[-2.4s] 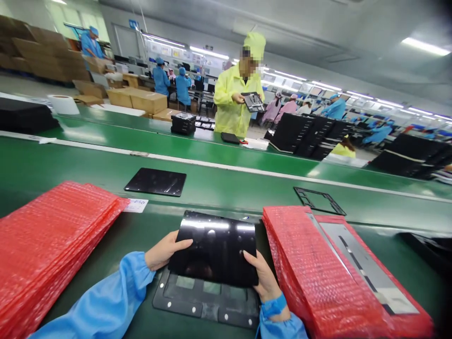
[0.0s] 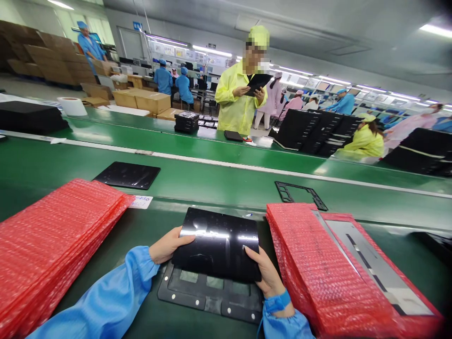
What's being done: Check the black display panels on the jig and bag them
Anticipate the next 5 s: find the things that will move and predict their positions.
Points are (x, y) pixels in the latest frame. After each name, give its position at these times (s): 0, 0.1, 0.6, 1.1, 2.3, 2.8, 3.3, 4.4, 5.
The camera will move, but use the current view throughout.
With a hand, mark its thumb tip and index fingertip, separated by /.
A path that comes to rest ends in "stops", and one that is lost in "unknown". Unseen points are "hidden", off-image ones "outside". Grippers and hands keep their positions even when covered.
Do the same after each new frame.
left hand: (196, 236)/(202, 233) (196, 237)/(202, 233) (196, 237)/(202, 232) (196, 237)/(203, 233) (196, 236)/(203, 233) (196, 236)/(203, 231) (196, 236)/(203, 232) (197, 234)/(202, 232) (192, 208)/(202, 221)

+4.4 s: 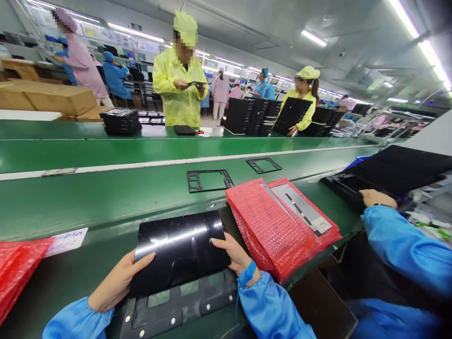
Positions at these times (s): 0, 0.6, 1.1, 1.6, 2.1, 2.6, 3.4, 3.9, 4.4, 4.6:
black display panel: (181, 251) (181, 247) (192, 232) (195, 232) (201, 217) (223, 203) (187, 265) (189, 268) stops
black plastic frame: (210, 181) (210, 181) (201, 181) (190, 186) (139, 251) (185, 265) hidden hidden hidden hidden
left hand: (155, 252)/(163, 245) (140, 225)/(161, 233) (189, 182)/(176, 177) (163, 180)/(166, 181) (97, 247)/(108, 236) (143, 269)/(148, 257) (143, 267)/(147, 244) (150, 272)/(149, 256) (150, 274)/(148, 260) (150, 274)/(148, 261)
right hand: (212, 241)/(206, 233) (216, 239)/(210, 232) (225, 232)/(221, 226) (225, 232)/(222, 225) (233, 229)/(237, 214) (250, 223)/(253, 212) (216, 261)/(225, 234) (216, 265)/(224, 236) (214, 266)/(223, 238) (214, 268)/(223, 239)

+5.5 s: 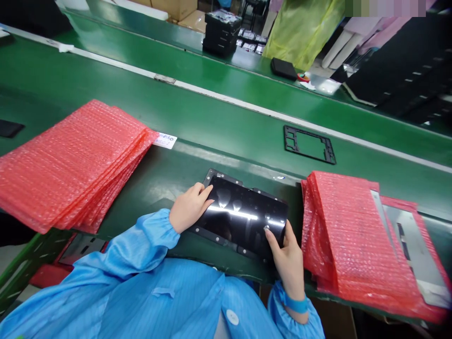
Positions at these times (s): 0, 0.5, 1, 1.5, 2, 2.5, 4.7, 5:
black display panel: (242, 216) (238, 214) (237, 211) (236, 212) (238, 208) (226, 194) (170, 107) (170, 107)
black plastic frame: (309, 145) (309, 145) (309, 145) (309, 145) (309, 145) (309, 145) (251, 129) (251, 135)
left hand: (211, 200)/(211, 187) (210, 197)/(212, 186) (210, 220)/(213, 185) (215, 207)/(212, 181) (210, 188)/(211, 178) (188, 174)/(195, 166) (238, 106)/(235, 108) (217, 120)/(221, 121)
right hand: (268, 231)/(285, 216) (264, 229)/(271, 215) (260, 238)/(274, 215) (234, 200)/(240, 189) (294, 218)/(296, 205) (278, 242)/(267, 227) unknown

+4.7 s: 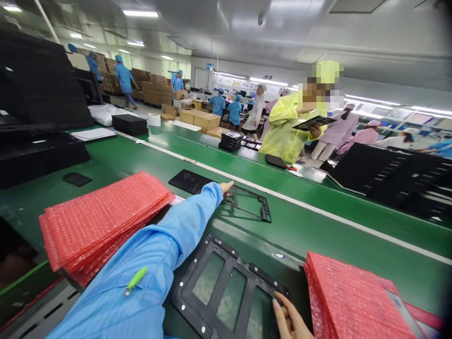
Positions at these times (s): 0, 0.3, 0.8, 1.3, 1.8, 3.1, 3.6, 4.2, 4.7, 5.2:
black plastic frame: (246, 202) (242, 207) (238, 292) (246, 301) (234, 288) (234, 288) (234, 288) hidden hidden hidden
black display panel: hidden hidden hidden hidden hidden (272, 276) (256, 291) (226, 284) (238, 290) (236, 292)
red bubble-wrap bag: (360, 306) (360, 306) (360, 306) (360, 306) outside (145, 214) (125, 210) (110, 208) stops
left hand: (237, 185)/(235, 185) (220, 193)/(224, 193) (206, 248)/(213, 245) (228, 261)/(234, 241) (336, 303)/(340, 318) unknown

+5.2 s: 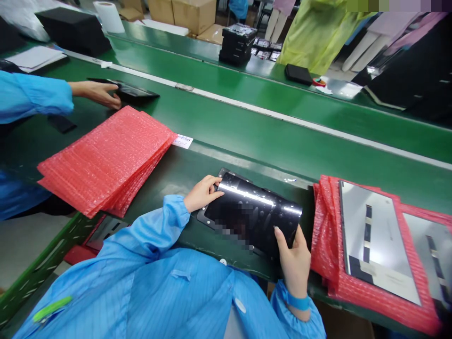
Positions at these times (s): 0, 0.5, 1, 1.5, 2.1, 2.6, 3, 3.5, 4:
black display panel: (253, 211) (253, 211) (253, 211) (253, 209) (252, 211) (248, 213) (245, 215) (251, 194) (251, 193)
left hand: (223, 193)/(224, 183) (223, 194)/(224, 182) (222, 195)/(222, 184) (222, 192)/(223, 184) (223, 213)/(223, 184) (225, 203)/(219, 180) (228, 194)/(232, 181) (210, 171)/(213, 160) (205, 171)/(209, 163)
right hand: (278, 229)/(297, 217) (277, 229)/(297, 218) (277, 227)/(291, 216) (274, 226)/(281, 213) (269, 228)/(284, 210) (249, 199)/(253, 198) (265, 198)/(268, 199) (295, 224)/(304, 211) (292, 246)/(292, 219)

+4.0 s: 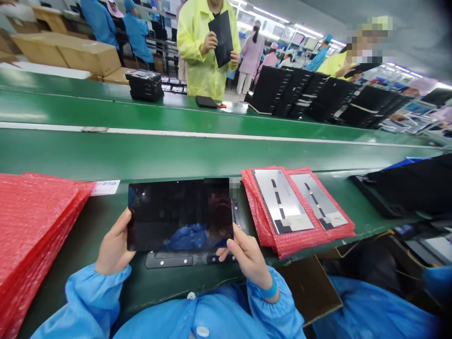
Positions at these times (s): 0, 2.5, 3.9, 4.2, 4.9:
black display panel: (181, 215) (110, 162) stops
black display panel: (282, 200) (218, 255) (205, 213) stops
left hand: (136, 213)/(140, 202) (165, 228)/(157, 178) (171, 211)/(179, 201) (171, 211)/(179, 202) (170, 210)/(179, 205)
right hand: (229, 241)/(224, 218) (253, 235)/(248, 233) (227, 210)/(224, 202) stops

